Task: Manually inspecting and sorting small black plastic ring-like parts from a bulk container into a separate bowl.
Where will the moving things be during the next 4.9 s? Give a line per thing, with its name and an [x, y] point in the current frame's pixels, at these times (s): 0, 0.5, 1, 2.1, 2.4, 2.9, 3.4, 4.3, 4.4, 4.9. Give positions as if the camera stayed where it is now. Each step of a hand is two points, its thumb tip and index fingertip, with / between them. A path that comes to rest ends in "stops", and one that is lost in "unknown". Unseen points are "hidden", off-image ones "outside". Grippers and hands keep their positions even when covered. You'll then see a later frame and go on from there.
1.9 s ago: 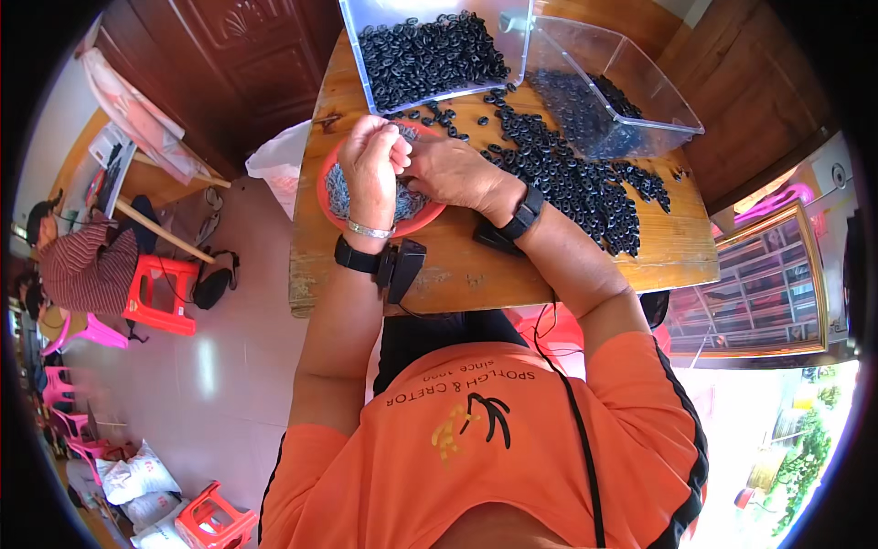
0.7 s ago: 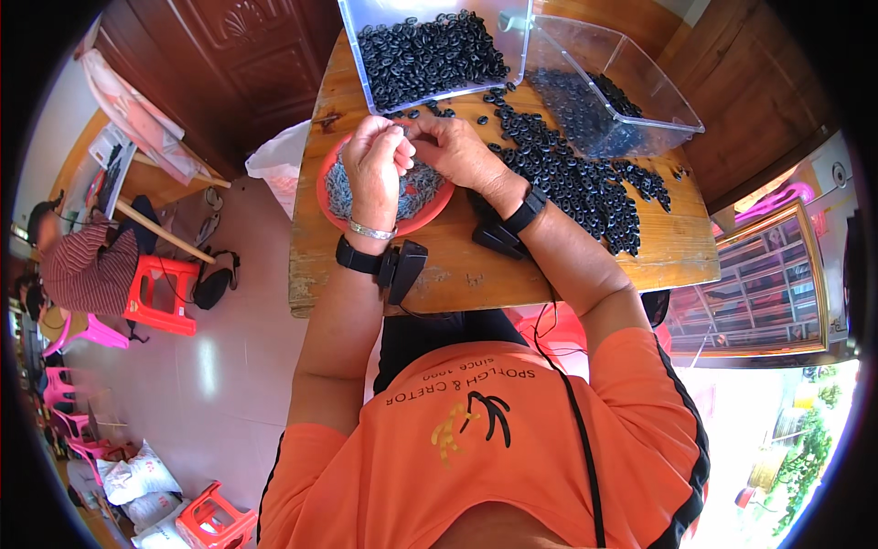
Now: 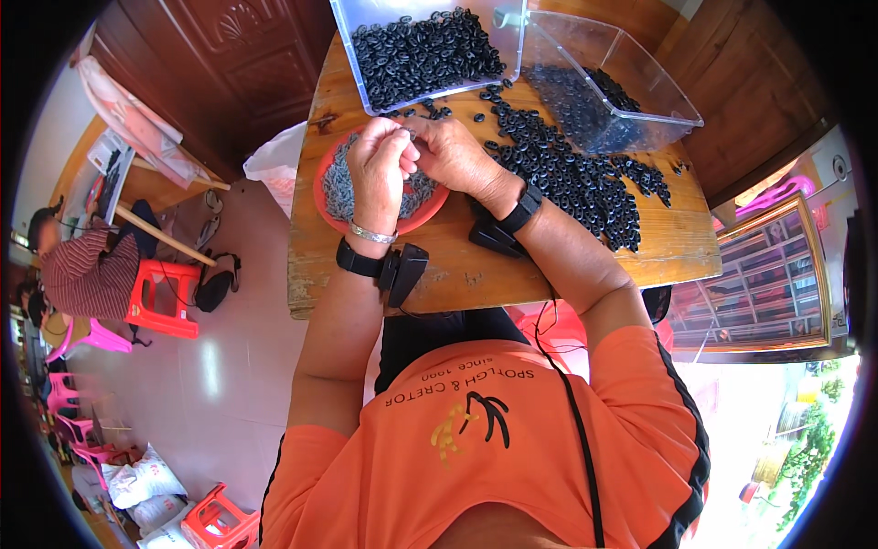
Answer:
small black oval plastic part: hidden [406, 131] [406, 127] [413, 131] [417, 133] [420, 134] [422, 134] [420, 134] [420, 135] [430, 142]
left hand: [401, 130]/[408, 138] [394, 128]/[399, 135] [402, 128]/[405, 135] [407, 132]/[411, 137] [408, 132]/[414, 135] [411, 132]/[418, 136] [412, 133]/[420, 138] [409, 133]/[417, 136] [409, 134]/[417, 137] [420, 140]/[427, 149]
right hand: [408, 152]/[401, 138] [408, 122]/[402, 125] [415, 117]/[410, 122] [415, 124]/[411, 128] [417, 124]/[412, 129] [418, 124]/[413, 130] [422, 120]/[417, 126] [420, 125]/[413, 128] [420, 125]/[414, 130] [425, 131]/[422, 144]

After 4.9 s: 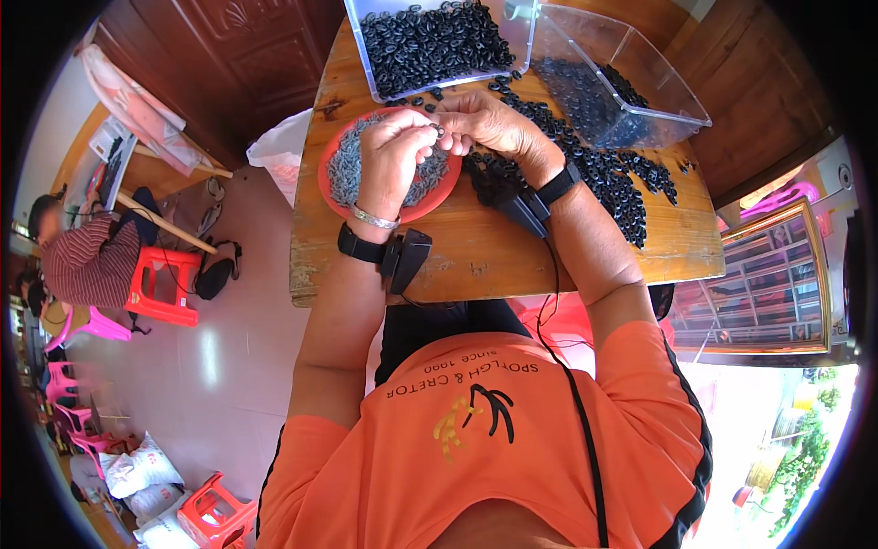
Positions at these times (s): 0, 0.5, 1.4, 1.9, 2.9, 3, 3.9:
small black oval plastic part: [439, 130] [430, 127] [416, 121] [420, 124] hidden hidden hidden
left hand: [428, 128]/[436, 137] [418, 124]/[428, 131] [402, 119]/[412, 122] [405, 120]/[415, 124] [399, 117]/[405, 124] [402, 118]/[407, 124] [423, 119]/[423, 129]
right hand: [433, 119]/[430, 132] [432, 125]/[429, 134] [423, 127]/[420, 127] [424, 122]/[422, 136] [426, 114]/[426, 117] [427, 110]/[424, 115] [443, 97]/[436, 102]

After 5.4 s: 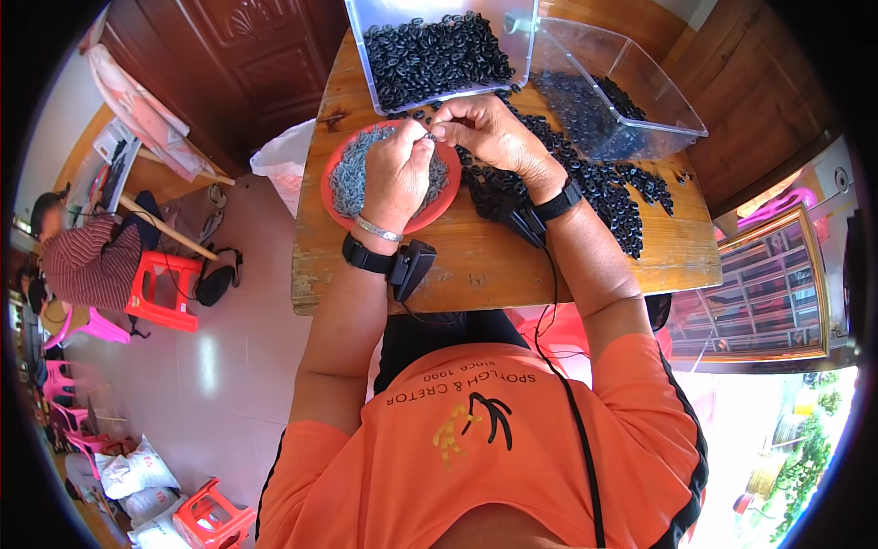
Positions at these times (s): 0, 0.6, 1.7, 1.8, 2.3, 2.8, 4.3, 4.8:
small thin gray pin: [428, 136] [429, 137] [424, 136] [424, 136] [425, 130] [416, 124] [413, 120] [426, 129]
left hand: [428, 141]/[425, 144] [429, 145]/[422, 145] [427, 142]/[422, 144] [427, 142]/[421, 145] [420, 136]/[419, 143] [413, 133]/[414, 141] [408, 129]/[412, 142] [421, 138]/[423, 146]
right hand: [436, 133]/[436, 132] [438, 136]/[438, 132] [433, 137]/[437, 136] [433, 138]/[436, 136] [437, 129]/[431, 123] [432, 178]/[432, 174] [496, 155]/[498, 155] [495, 166]/[492, 161]

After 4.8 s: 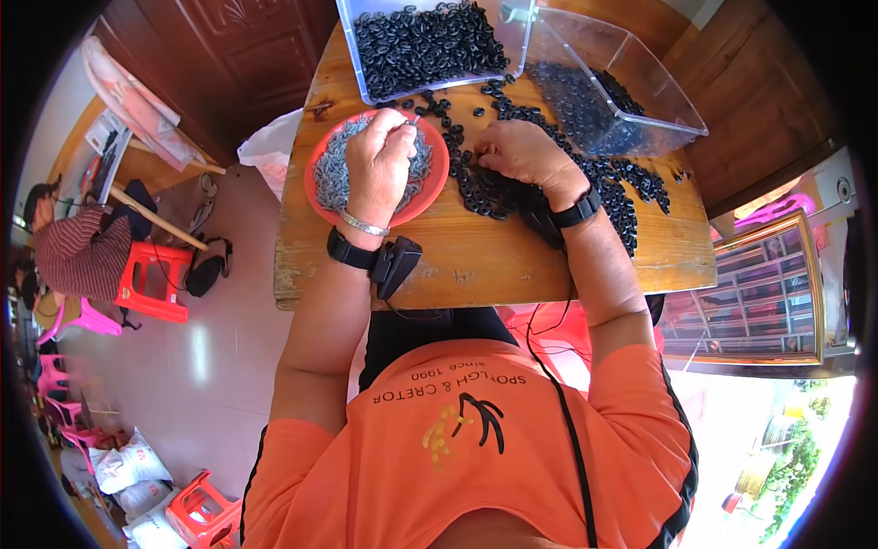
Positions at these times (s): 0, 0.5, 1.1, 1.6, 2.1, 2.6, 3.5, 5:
small thin gray pin: [414, 119] [433, 137] [429, 137] [429, 135] [429, 135] [431, 136] [433, 137] [442, 145]
left hand: [409, 128]/[411, 137] [427, 144]/[429, 151] [423, 144]/[425, 151] [423, 141]/[425, 150] [423, 141]/[425, 150] [423, 142]/[425, 152] [425, 143]/[427, 149] [435, 152]/[434, 156]
right hand: [486, 159]/[483, 153] [472, 153]/[468, 143] [476, 164]/[478, 155] [493, 168]/[495, 161] [480, 163]/[480, 152] [474, 164]/[471, 155] [458, 141]/[449, 125] [458, 143]/[446, 132]

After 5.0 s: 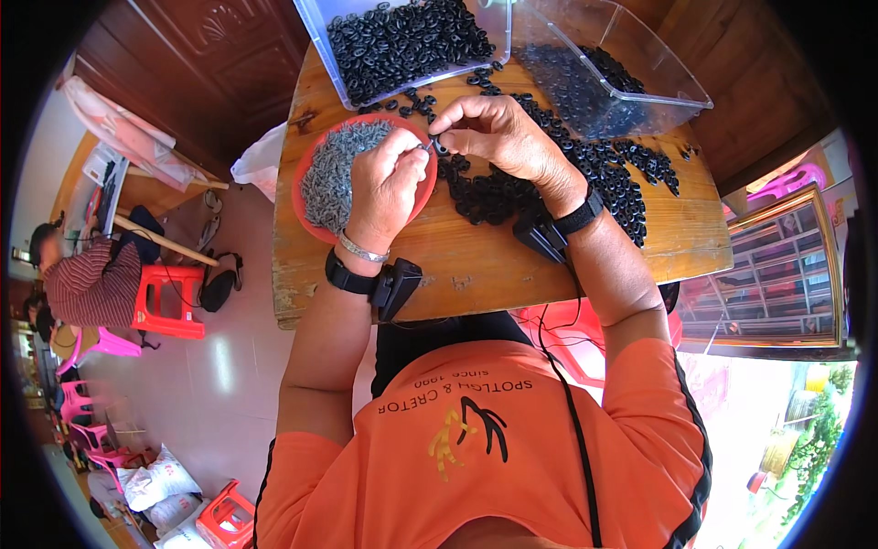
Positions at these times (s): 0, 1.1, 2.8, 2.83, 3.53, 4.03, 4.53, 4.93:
small black oval plastic part: [438, 143] [437, 148] [427, 135] [428, 135] [430, 127] [424, 124] stops
left hand: [421, 154]/[421, 157] [425, 159]/[422, 161] [439, 170]/[435, 175] [438, 169]/[435, 174] [418, 151]/[423, 154] [409, 142]/[414, 150] stops
right hand: [444, 142]/[431, 132] [442, 143]/[427, 133] [432, 142]/[412, 124] [432, 143]/[413, 125] [438, 135]/[428, 121] [433, 131]/[426, 116] [429, 135]/[422, 123] [431, 133]/[421, 121]

